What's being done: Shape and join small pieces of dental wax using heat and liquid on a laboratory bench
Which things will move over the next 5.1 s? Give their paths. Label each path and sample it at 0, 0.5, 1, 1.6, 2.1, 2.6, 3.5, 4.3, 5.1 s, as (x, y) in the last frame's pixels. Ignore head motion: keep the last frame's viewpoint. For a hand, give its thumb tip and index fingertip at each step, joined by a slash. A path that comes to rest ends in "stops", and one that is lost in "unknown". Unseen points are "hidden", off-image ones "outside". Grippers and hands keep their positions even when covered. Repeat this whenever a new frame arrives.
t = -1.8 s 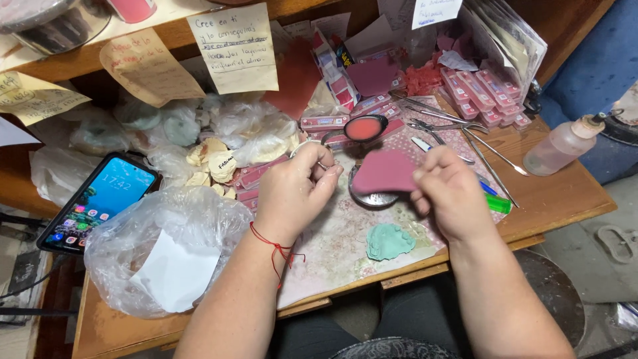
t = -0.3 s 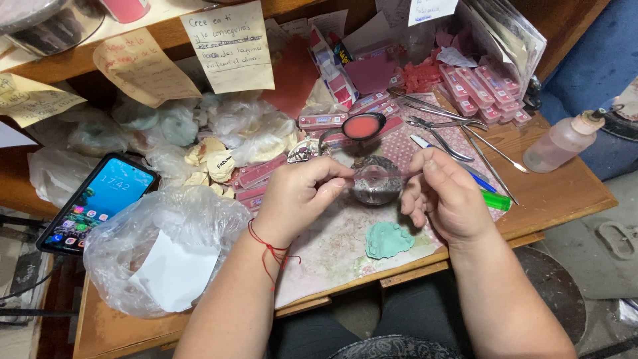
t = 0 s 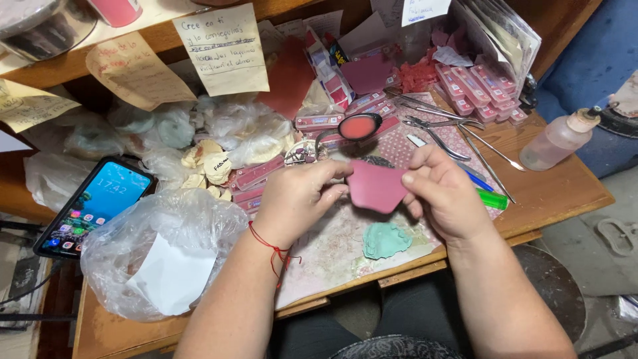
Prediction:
pink wax sheet: (378, 186) (395, 160) (382, 176) (347, 177) (358, 188) (374, 179) (372, 178) (352, 169) (371, 167)
left hand: (346, 188)/(349, 171) (334, 175)/(337, 156) (339, 177)/(335, 170) (322, 165)/(325, 183) (334, 174)/(335, 194) (342, 188)/(342, 184) (329, 170)/(315, 166) (326, 176)/(327, 194) (341, 178)/(343, 175)
right hand: (403, 179)/(410, 165) (423, 159)/(433, 155) (409, 169)/(418, 165) (404, 171)/(412, 167) (404, 172)/(411, 169) (410, 172)/(408, 171) (396, 184)/(407, 174) (406, 167)/(414, 164) (419, 156)/(416, 164)

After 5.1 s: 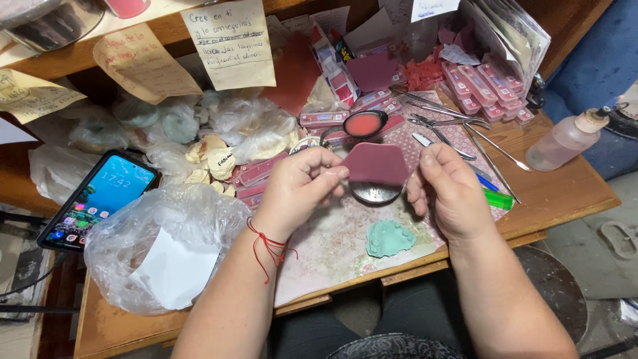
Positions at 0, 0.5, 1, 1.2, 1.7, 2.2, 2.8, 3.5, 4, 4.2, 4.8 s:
pink wax sheet: (376, 165) (392, 174) (404, 165) (387, 181) (353, 170) (363, 162) (386, 166) (381, 170) (373, 182) (356, 173) (367, 176)
left hand: (346, 175)/(348, 172) (342, 179)/(348, 160) (333, 169)/(336, 152) (338, 170)/(336, 173) (324, 165)/(327, 181) (333, 166)/(336, 176) (352, 185)/(355, 176) (334, 169)/(330, 167) (349, 188)/(351, 205) (335, 178)/(338, 193) (346, 185)/(348, 198)
right hand: (425, 155)/(421, 163) (417, 168)/(429, 157) (430, 163)/(444, 150) (414, 176)/(426, 159) (416, 165)/(423, 155) (420, 163)/(424, 165) (416, 169)/(426, 158) (409, 176)/(418, 166) (399, 188)/(409, 176) (405, 173)/(414, 168) (424, 158)/(430, 161)

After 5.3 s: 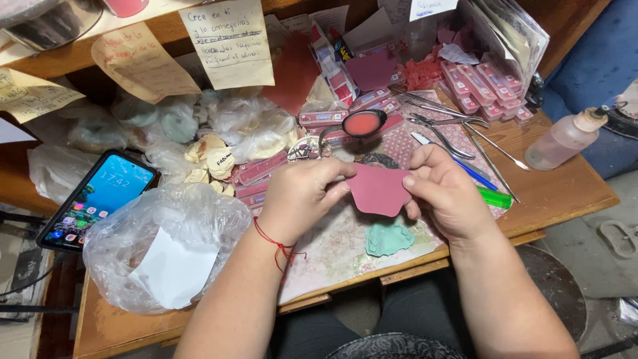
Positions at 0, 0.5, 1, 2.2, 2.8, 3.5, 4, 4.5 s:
pink wax sheet: (380, 188) (383, 180) (399, 162) (359, 180) (379, 179) (394, 158) (352, 165) (361, 165)
left hand: (352, 184)/(351, 174) (335, 167)/(318, 162) (335, 168)/(322, 170) (333, 169)/(335, 184) (346, 188)/(352, 181) (333, 169)/(324, 163) (334, 165)/(338, 169) (342, 174)/(345, 171)
right hand: (404, 180)/(411, 164) (410, 172)/(421, 163) (426, 159)/(436, 153) (417, 159)/(421, 163) (404, 178)/(412, 169) (416, 161)/(428, 158) (397, 178)/(406, 167) (407, 168)/(410, 164)

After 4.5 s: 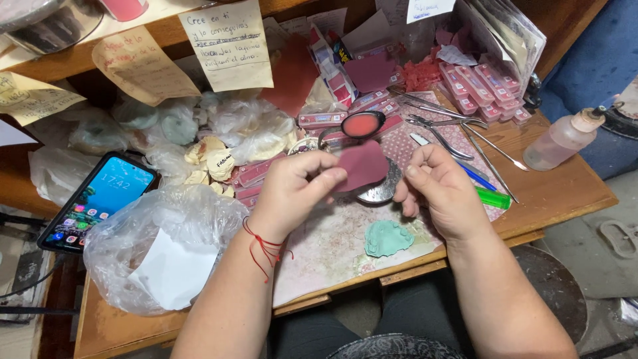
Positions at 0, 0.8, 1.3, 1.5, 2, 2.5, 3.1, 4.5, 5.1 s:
pink wax sheet: (361, 166) (379, 180) (372, 165) (384, 165) (362, 158) (373, 173) (381, 159) (364, 161) (394, 163)
left hand: (342, 174)/(346, 172) (342, 172)/(343, 163) (345, 169)/(348, 167) (355, 179)/(359, 175) (332, 168)/(328, 171) (341, 178)/(341, 174) (349, 173)/(343, 176) (337, 163)/(338, 131) (362, 178)/(363, 176)
right hand: (407, 169)/(410, 165) (403, 175)/(412, 156) (402, 161)/(398, 159) (418, 161)/(412, 158) (397, 172)/(394, 172) (415, 182)/(408, 177) (416, 163)/(411, 165) (392, 170)/(394, 152) (427, 158)/(425, 154)

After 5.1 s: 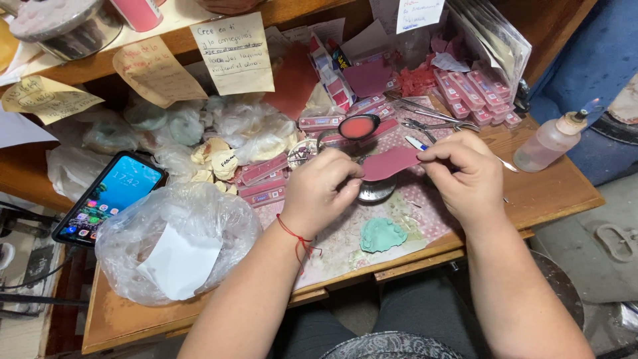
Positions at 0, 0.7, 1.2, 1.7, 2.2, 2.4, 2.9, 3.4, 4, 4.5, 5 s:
pink wax sheet: (390, 163) (356, 162) (362, 180) (355, 167) (380, 166) (388, 164) (363, 163) (359, 172) (360, 175) (382, 166) (389, 223)
left hand: (359, 177)/(361, 175) (331, 164)/(331, 162) (332, 172)/(325, 161) (331, 161)/(328, 131) (347, 172)/(354, 170) (357, 177)/(362, 174) (330, 166)/(332, 163) (328, 164)/(322, 150) (333, 166)/(329, 145) (349, 174)/(354, 170) (364, 234)/(362, 237)
right hand: (422, 158)/(420, 155) (388, 171)/(386, 167) (385, 165)/(405, 153) (384, 177)/(390, 144) (412, 165)/(414, 159) (423, 155)/(423, 150) (397, 169)/(394, 167) (388, 167)/(401, 153) (390, 176)/(399, 146) (419, 163)/(416, 160) (424, 225)/(418, 223)

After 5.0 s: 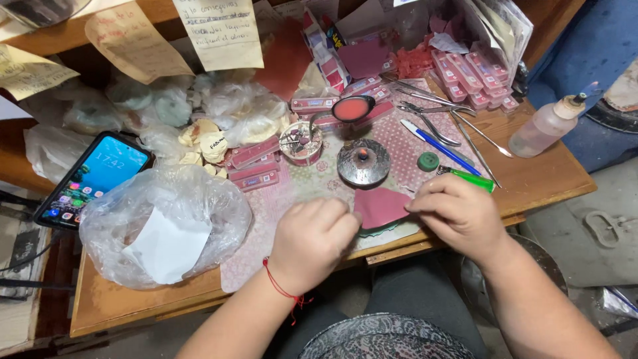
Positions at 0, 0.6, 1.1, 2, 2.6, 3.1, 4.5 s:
pink wax sheet: (380, 207) (379, 213) (380, 212) (376, 211) (388, 224) (395, 249) (383, 233)
green dental cast: (379, 230) hidden hidden hidden (381, 217) (390, 237) hidden
left hand: (354, 218)/(352, 221) (356, 228)/(356, 232) (368, 241)/(377, 233) (366, 230)/(350, 188) (366, 233)/(371, 214) (376, 246)/(378, 229) (375, 242)/(380, 237)
right hand: (415, 209)/(409, 208) (415, 222)/(406, 219) (401, 234)/(381, 223) (416, 248)/(378, 219) (386, 235)/(379, 214) (380, 252)/(375, 233) (385, 222)/(371, 193)

